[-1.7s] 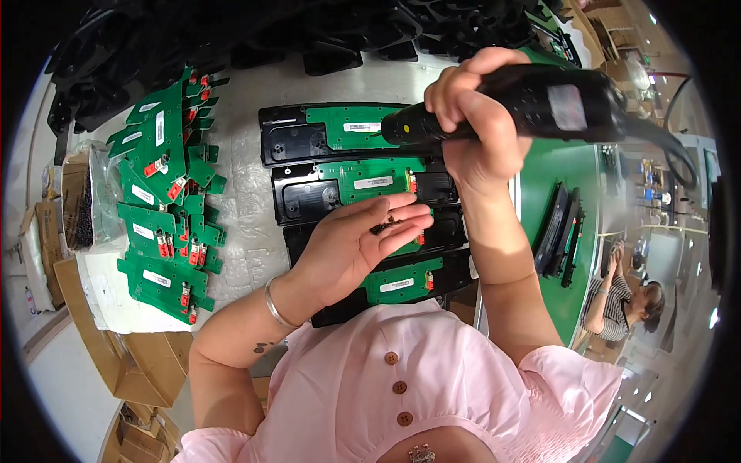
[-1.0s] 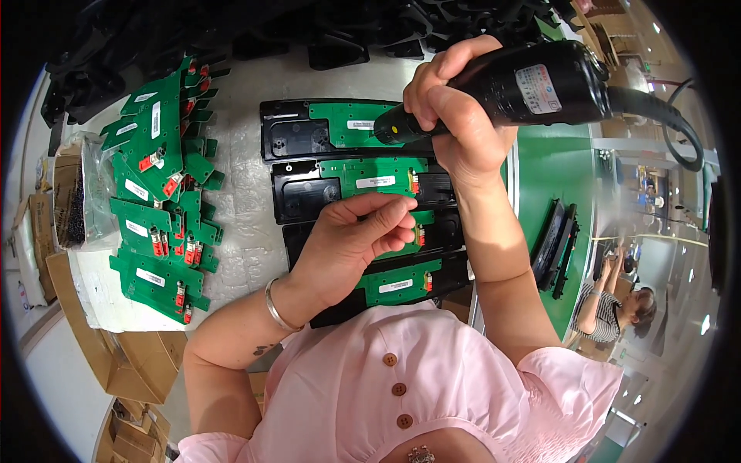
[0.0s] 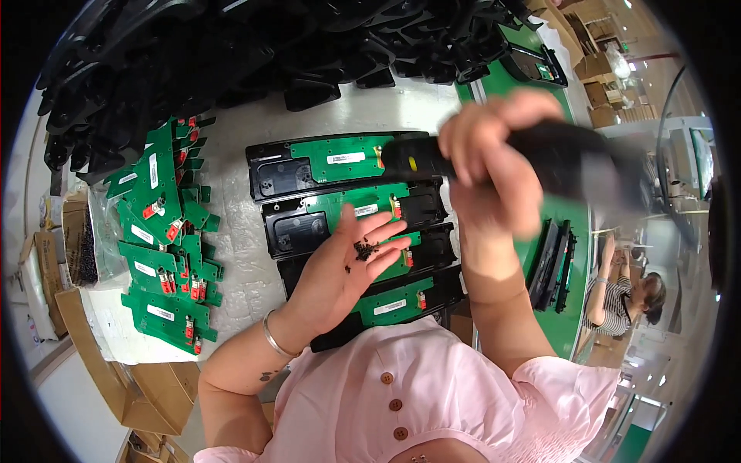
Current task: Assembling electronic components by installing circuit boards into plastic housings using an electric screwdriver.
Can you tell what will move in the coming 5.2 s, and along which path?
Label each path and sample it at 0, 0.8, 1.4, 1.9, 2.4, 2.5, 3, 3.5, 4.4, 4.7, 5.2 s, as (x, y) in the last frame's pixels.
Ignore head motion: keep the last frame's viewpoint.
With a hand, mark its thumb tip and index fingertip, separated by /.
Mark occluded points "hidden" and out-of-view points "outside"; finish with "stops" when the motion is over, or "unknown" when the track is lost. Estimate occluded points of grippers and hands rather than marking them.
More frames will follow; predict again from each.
black electric screwdriver: (515, 160) (466, 87) (484, 91) (571, 236) (543, 223) (537, 214) (493, 123) (480, 110) (541, 218) (504, 93) (494, 82)
handful of small black screws: (364, 250) hidden hidden hidden (374, 227) (377, 224) hidden hidden (378, 232) (395, 244) hidden
left hand: (358, 215)/(396, 217) (370, 232)/(378, 226) (347, 205)/(359, 201) (378, 188)/(390, 189) (370, 194)/(385, 202) (370, 191)/(393, 201) (395, 209)/(414, 214) (394, 201)/(405, 207) (374, 192)/(401, 205) (402, 214)/(423, 217) (395, 215)/(407, 216)
right hand: (499, 153)/(516, 111) (422, 91)/(425, 64) (441, 93)/(453, 68) (592, 268)/(623, 223) (577, 252)/(600, 214) (568, 237)/(591, 197) (456, 115)/(465, 84) (436, 114)/(440, 90) (565, 242)/(590, 194) (478, 82)/(483, 60) (459, 81)/(463, 60)

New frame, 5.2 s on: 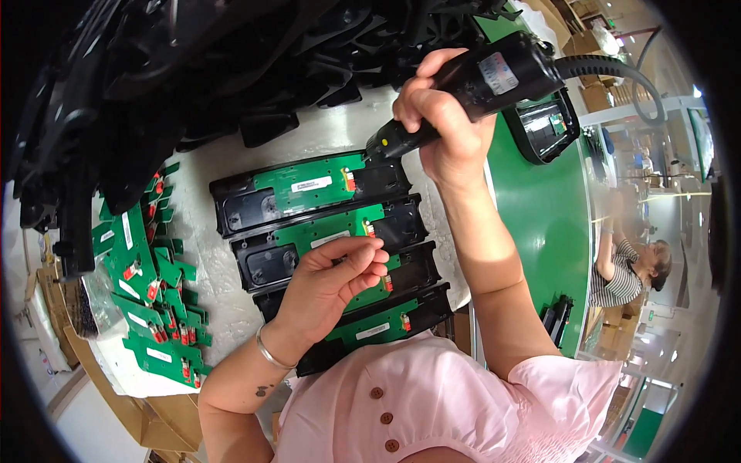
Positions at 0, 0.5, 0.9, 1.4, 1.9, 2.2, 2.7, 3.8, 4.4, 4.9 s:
black electric screwdriver: (465, 90) (464, 84) (577, 272) (488, 232) (481, 81) (427, 82) (411, 65) (521, 233) (375, 80) (343, 71)
left hand: (366, 249)/(380, 246) (344, 238)/(353, 232) (346, 259)/(353, 227) (310, 231)/(351, 222) (360, 237)/(376, 230) (352, 237)/(366, 233) (345, 229)/(359, 220) (288, 220)/(326, 206) (344, 230)/(363, 229) (326, 216)/(336, 206)
right hand: (422, 94)/(426, 67) (414, 100)/(417, 79) (531, 300)/(534, 265) (448, 280)/(472, 233) (394, 95)/(405, 74) (372, 84)/(375, 59) (356, 83)/(359, 65) (403, 283)/(384, 200) (328, 86)/(328, 59) (291, 91)/(298, 65)

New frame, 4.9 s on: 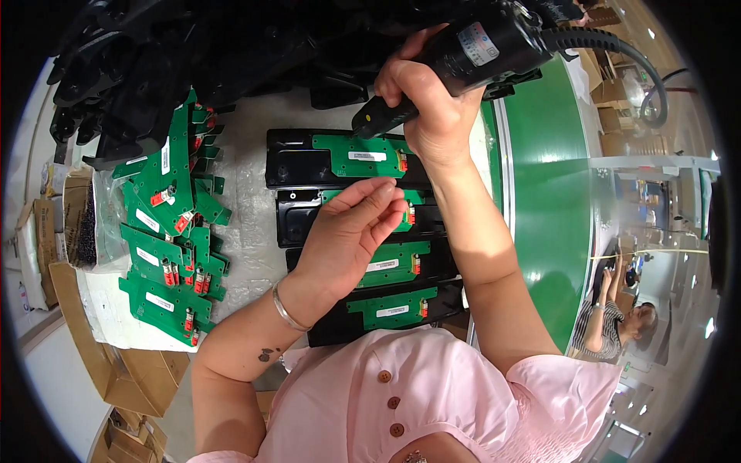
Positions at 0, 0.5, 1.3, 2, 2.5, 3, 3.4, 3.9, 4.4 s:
black electric screwdriver: (449, 65) (551, 199) (460, 81) (584, 200) (607, 217) (562, 212) (464, 124) (438, 105) (548, 284)
left hand: (384, 189)/(393, 182) (360, 171)/(374, 174) (409, 206)/(418, 224) (364, 171)/(375, 174) (358, 175)/(370, 183) (362, 164)/(394, 179) (379, 224)/(400, 221) (333, 196)/(346, 188) (320, 200)/(337, 202)
right hand: (401, 65)/(411, 47) (589, 220)/(612, 161) (417, 80)/(422, 56) (598, 210)/(613, 158) (588, 232)/(602, 181) (582, 214)/(602, 161) (427, 117)/(438, 82) (379, 113)/(388, 99) (566, 335)/(628, 257)

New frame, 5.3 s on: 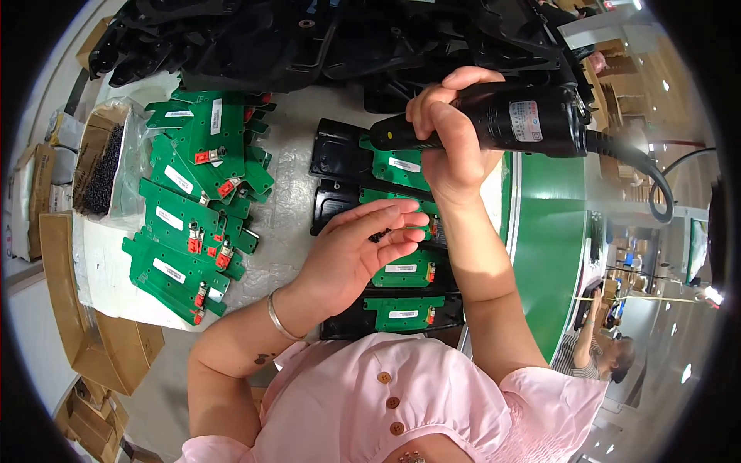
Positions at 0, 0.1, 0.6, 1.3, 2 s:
black electric screwdriver: (484, 120) (480, 118) (468, 100) (586, 207) hidden
left hand: (389, 209)/(413, 203) (390, 210)/(413, 206) (390, 209)/(413, 210) (371, 210)/(395, 193) (91, 82)/(104, 86)
right hand: (434, 105)/(453, 76) (430, 102)/(449, 74) (424, 83)/(435, 82) (591, 193)/(590, 165) (504, 207)/(512, 194)

